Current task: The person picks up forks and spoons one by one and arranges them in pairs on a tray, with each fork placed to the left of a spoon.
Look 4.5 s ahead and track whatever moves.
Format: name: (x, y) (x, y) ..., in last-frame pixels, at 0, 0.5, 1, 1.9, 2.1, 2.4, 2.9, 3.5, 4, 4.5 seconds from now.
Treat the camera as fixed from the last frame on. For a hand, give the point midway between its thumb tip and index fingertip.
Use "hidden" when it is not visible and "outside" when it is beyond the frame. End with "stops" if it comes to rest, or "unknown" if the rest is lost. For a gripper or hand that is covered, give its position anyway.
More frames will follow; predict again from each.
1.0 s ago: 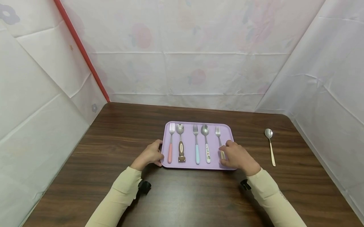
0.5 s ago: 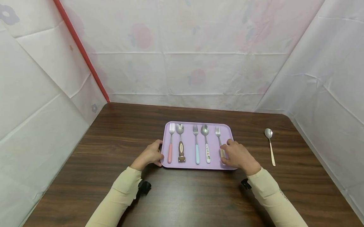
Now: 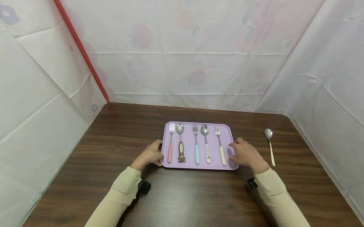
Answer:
right hand: (226, 151) (236, 149) (247, 149) (261, 152) (263, 152) (267, 154) (267, 153) (266, 157) stops

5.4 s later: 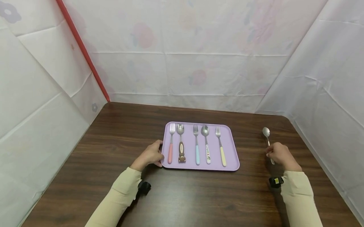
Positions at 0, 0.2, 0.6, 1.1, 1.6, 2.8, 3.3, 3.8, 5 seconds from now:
plain silver metal spoon: (269, 146) (269, 146) (266, 146) (257, 145) (249, 144) (232, 145) (229, 146) stops
right hand: (264, 154) (264, 155) (261, 155) (252, 154) (244, 154) (228, 153) (226, 156) stops

